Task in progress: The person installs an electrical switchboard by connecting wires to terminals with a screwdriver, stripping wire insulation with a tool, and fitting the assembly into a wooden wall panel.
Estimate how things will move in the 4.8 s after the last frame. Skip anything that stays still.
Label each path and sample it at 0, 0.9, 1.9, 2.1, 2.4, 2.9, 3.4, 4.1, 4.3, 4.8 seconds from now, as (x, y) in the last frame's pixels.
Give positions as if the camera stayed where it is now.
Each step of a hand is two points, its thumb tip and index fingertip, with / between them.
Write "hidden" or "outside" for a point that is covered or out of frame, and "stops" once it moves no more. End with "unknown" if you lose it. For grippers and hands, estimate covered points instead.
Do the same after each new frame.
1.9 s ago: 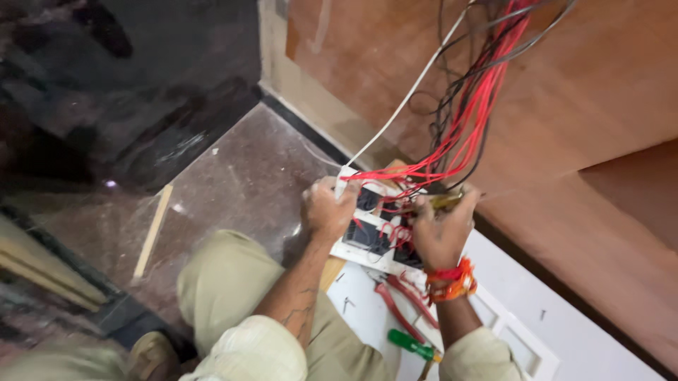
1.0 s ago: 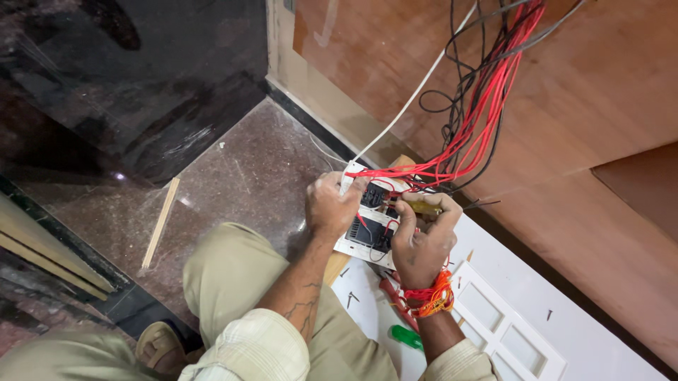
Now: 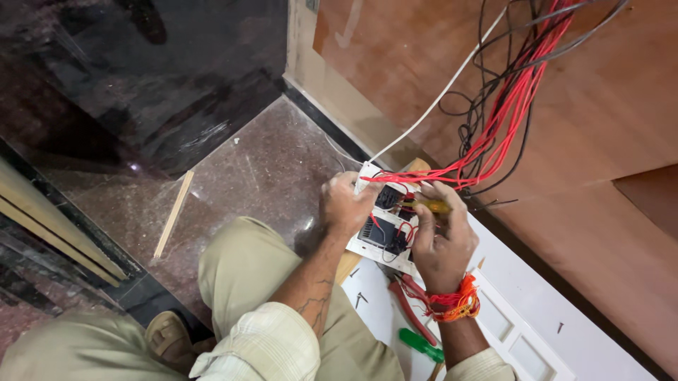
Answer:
yellow-handled screwdriver: (426, 206) hidden (410, 210) (406, 208) (407, 206) (400, 201) (401, 199) (401, 202) (438, 218) (467, 266)
right hand: (419, 201)/(436, 180) (420, 210)/(418, 199) (397, 213)/(404, 201) (392, 213)/(397, 200) (396, 210)/(401, 200) (398, 210)/(400, 204) (399, 207)/(399, 196) (396, 203)/(406, 203) (422, 219)/(427, 212) (454, 260)/(462, 259)

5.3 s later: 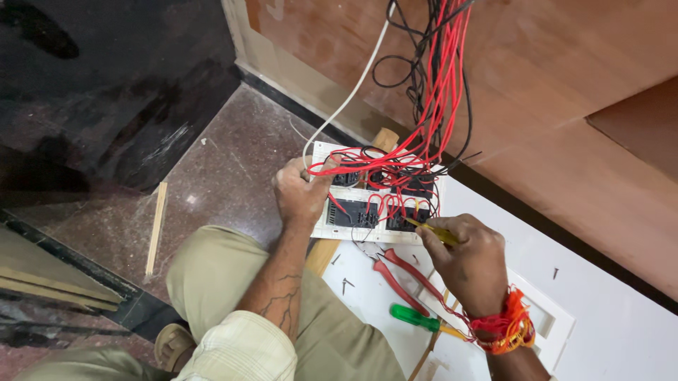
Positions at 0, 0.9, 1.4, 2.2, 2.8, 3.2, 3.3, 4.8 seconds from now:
yellow-handled screwdriver: (434, 232) (420, 231) (415, 230) (404, 230) (396, 231) (395, 228) (399, 229) (438, 228)
right hand: (421, 230)/(430, 225) (412, 233)/(417, 226) (410, 230)/(413, 224) (417, 229)/(427, 236) (384, 238)/(393, 232) (390, 236)/(397, 231) (390, 237)/(395, 232) (424, 229)/(431, 223)

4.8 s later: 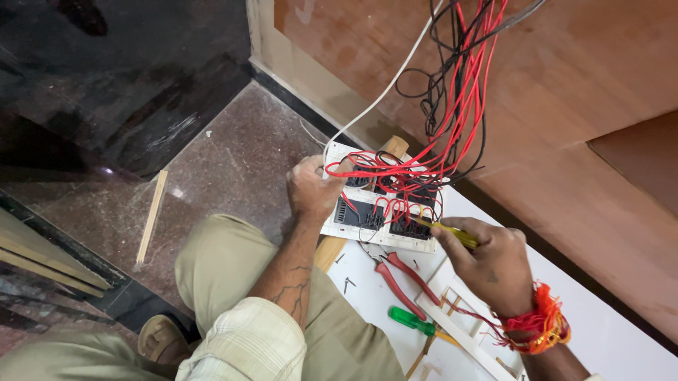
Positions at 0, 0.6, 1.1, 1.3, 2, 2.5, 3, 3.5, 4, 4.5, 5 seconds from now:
yellow-handled screwdriver: (449, 232) (466, 244) (463, 243) (462, 244) (450, 234) (460, 240) (469, 246) (464, 245) (460, 240) (457, 236) (467, 238)
right hand: (436, 231)/(442, 226) (453, 241)/(461, 237) (450, 239)/(455, 238) (450, 239)/(455, 239) (440, 236)/(442, 234) (432, 234)/(450, 241) (453, 246)/(469, 242) (447, 244)/(462, 240) (447, 243)/(458, 237) (447, 233)/(464, 245) (453, 237)/(461, 236)

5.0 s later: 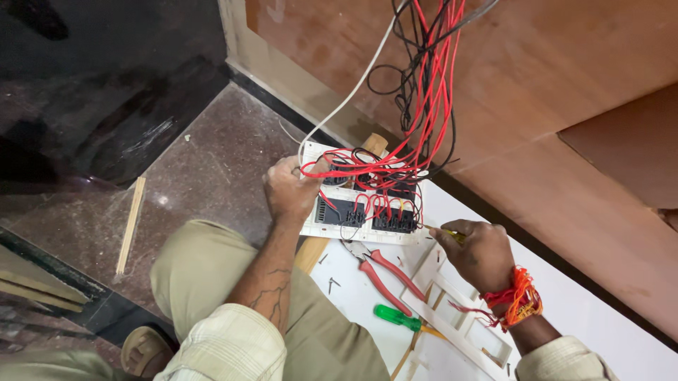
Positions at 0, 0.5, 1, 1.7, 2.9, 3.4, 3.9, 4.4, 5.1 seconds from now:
yellow-handled screwdriver: (447, 233) (445, 232) (438, 226) (439, 226) (427, 223) (419, 224) (417, 231) (418, 232) (410, 225)
right hand: (433, 232)/(441, 231) (431, 230)/(437, 232) (429, 234)/(429, 226) (427, 232)/(436, 233) (415, 225)/(435, 233) (415, 227)/(433, 234) (415, 235)/(430, 246) (407, 237)/(421, 233) (405, 228)/(414, 217)

